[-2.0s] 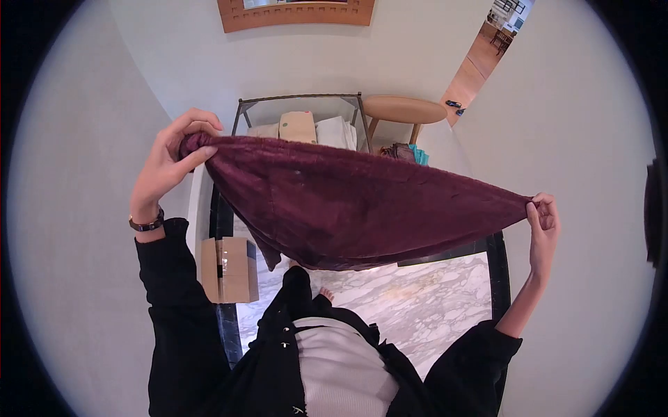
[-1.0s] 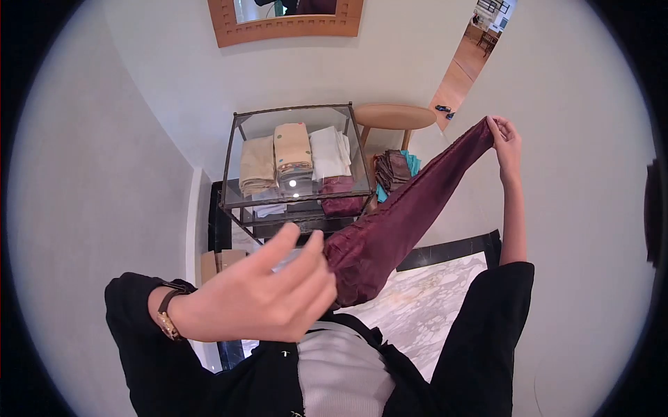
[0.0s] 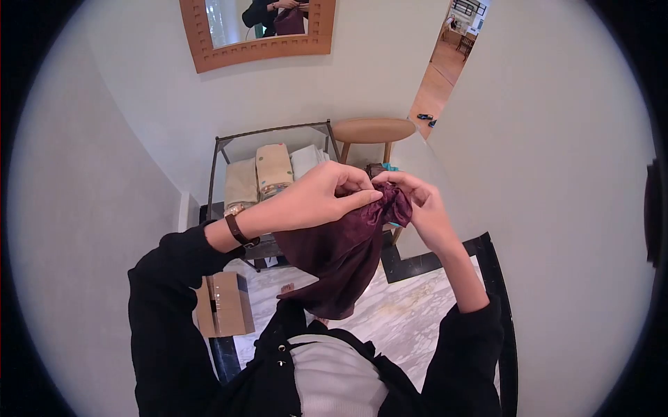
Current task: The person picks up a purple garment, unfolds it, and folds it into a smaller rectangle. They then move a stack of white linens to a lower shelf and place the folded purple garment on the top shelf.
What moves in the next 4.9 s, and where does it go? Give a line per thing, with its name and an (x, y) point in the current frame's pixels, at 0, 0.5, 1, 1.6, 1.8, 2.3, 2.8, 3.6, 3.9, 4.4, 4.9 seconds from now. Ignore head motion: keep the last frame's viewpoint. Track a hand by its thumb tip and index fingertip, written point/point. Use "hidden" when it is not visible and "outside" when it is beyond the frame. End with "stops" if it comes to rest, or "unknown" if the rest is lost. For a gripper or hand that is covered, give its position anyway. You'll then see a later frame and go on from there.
purple satin trousers: (339, 248) (345, 233) (365, 192) (364, 164) (357, 155) (324, 176) (308, 208) (315, 214) (309, 218) (303, 210) (312, 189)
left hand: (374, 198)/(371, 202) (376, 207)/(361, 202) (318, 151)/(313, 143) (299, 119)/(317, 91) (267, 82)/(287, 62) (226, 73)/(240, 58) (230, 112)/(253, 104) (232, 167)/(235, 163) (221, 152)/(213, 166) (184, 129)/(173, 149) (209, 127)/(204, 113)
right hand: (390, 190)/(378, 179) (404, 186)/(404, 167) (442, 158)/(442, 144) (460, 130)/(462, 115) (458, 124)/(460, 111) (385, 145)/(398, 124) (360, 195)/(358, 174) (401, 154)/(406, 164) (399, 179)/(416, 185) (420, 203)/(434, 188) (444, 168)/(440, 156)

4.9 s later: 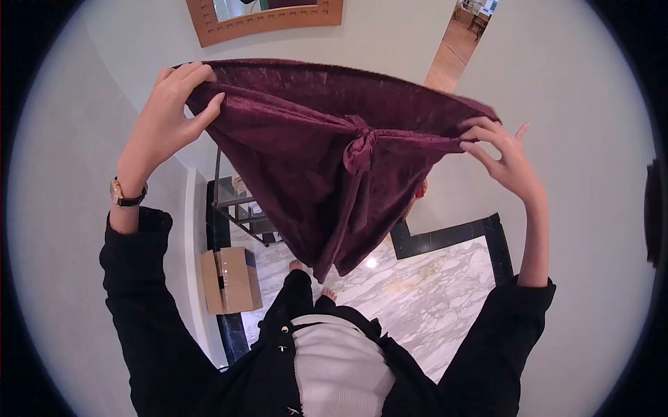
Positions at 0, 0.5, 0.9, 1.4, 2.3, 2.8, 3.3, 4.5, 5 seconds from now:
purple satin trousers: (329, 162) (319, 172) (317, 170) (319, 168) (313, 159) (310, 158) (301, 170) (296, 202) (266, 166)
left hand: (212, 96)/(208, 81) (188, 100)/(184, 90) (181, 104)/(178, 91) (176, 96)/(174, 88) (176, 93)/(165, 91) (177, 113)/(172, 122) (180, 122)/(174, 126) (162, 237)/(163, 226) (67, 130)/(78, 140)
right hand: (469, 145)/(464, 132) (471, 174)/(460, 165) (469, 177)/(458, 161) (473, 145)/(474, 139) (489, 118)/(492, 111) (497, 115)/(494, 108) (487, 144)/(487, 141) (458, 157)/(459, 144) (484, 136)/(490, 133)

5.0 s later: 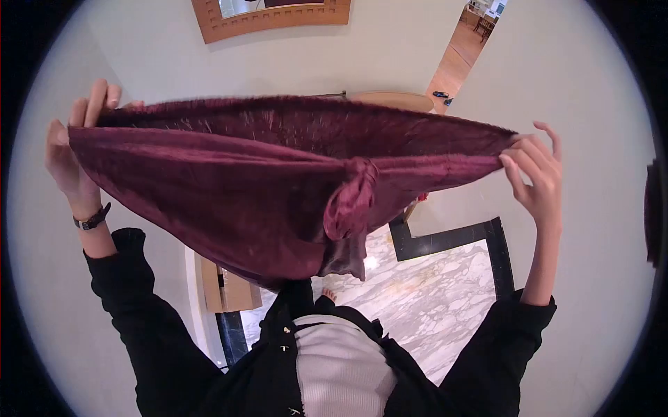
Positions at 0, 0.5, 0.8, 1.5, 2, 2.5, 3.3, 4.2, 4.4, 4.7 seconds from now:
purple satin trousers: (292, 182) (312, 185) (329, 180) (389, 198) (357, 203) (337, 263) (340, 231) (348, 99) (314, 87) (234, 96)
left hand: (63, 133)/(75, 142) (158, 128)/(156, 137) (168, 110)/(176, 102) (360, 356)/(364, 352) (311, 303)/(370, 281) (346, 251)/(384, 236) (279, 232)/(262, 211) (240, 47)/(270, 3) (204, 39)/(224, 0) (137, 57)/(140, 32)
right hand: (503, 152)/(509, 149) (502, 139)/(505, 134) (509, 130)/(511, 121) (451, 49)/(456, 45) (396, 120)/(404, 116) (368, 204)/(354, 209) (411, 184)/(401, 173) (462, 3)/(452, 0) outside outside

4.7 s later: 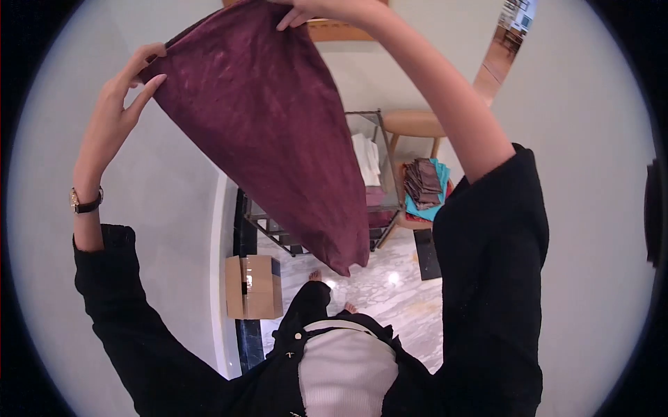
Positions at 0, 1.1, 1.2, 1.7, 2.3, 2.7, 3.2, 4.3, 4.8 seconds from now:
purple satin trousers: (271, 125) (149, 111) (158, 100) (302, 95) (361, 142) (361, 138) (324, 130) (311, 166) (316, 169)
left hand: (162, 78)/(164, 49) (104, 84)/(104, 64) (119, 73)/(119, 55) (366, 51)/(366, 44) (475, 109)/(471, 99) (465, 106)/(461, 99) (300, 129)/(291, 128) (263, 172)/(256, 162) (292, 178)/(292, 162)
right hand: outside (165, 35)/(166, 35) (186, 28)/(186, 28) (367, 20)/(359, 23) (486, 77)/(483, 82) (468, 70)/(467, 72) (306, 88)/(306, 86) (362, 163)/(373, 152) (355, 174)/(361, 159)

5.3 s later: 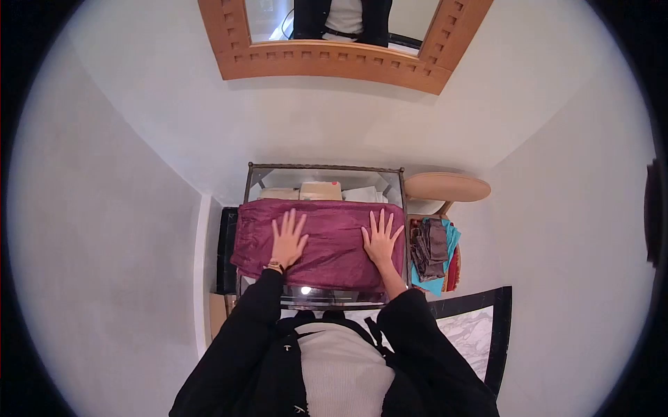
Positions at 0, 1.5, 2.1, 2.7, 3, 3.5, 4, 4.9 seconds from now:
purple satin trousers: (322, 244) (318, 245) (311, 241) (277, 237) (274, 242) (276, 244) (334, 256) (344, 260)
left hand: (305, 236)/(302, 215) (301, 275)/(301, 253) (294, 268)/(288, 248) (241, 260)/(246, 242) (234, 262)/(233, 243) (277, 264)/(268, 243) (317, 286)/(317, 264) (351, 216)/(355, 212)
right hand: (364, 230)/(373, 212) (395, 264)/(406, 259) (371, 234)/(373, 214) (286, 271)/(284, 251) (311, 268)/(315, 250) (306, 257)/(308, 245) (370, 265)/(372, 258) (379, 260)/(380, 245)

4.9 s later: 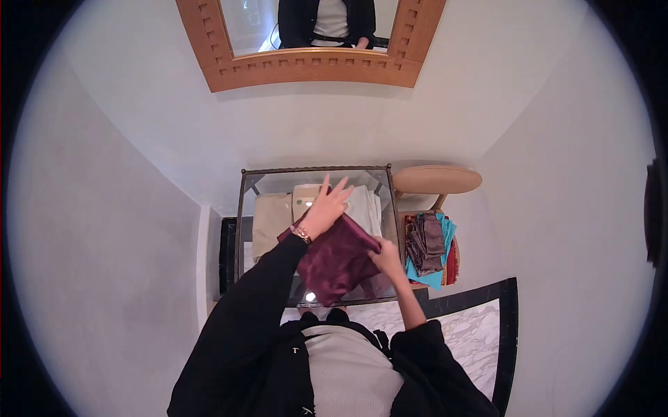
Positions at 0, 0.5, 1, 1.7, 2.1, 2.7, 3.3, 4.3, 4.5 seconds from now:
purple satin trousers: (336, 255) (333, 214) (333, 252) (335, 251) (334, 250) (337, 232) (340, 226) (321, 221) (316, 223)
left hand: (338, 210)/(341, 207) (313, 236)/(315, 228) (293, 285)/(302, 269) (288, 267)/(302, 253) (288, 267)/(307, 253) (296, 234)/(295, 239) (303, 218)/(298, 218) (334, 243)/(334, 225) (331, 249)/(329, 236)
right hand: (369, 252)/(370, 237) (373, 247)/(367, 232) (370, 296)/(361, 275) (379, 275)/(363, 257) (379, 276)/(366, 261) (378, 247)/(380, 249) (377, 233)/(381, 235) (339, 224)/(353, 210) (299, 233)/(306, 213)

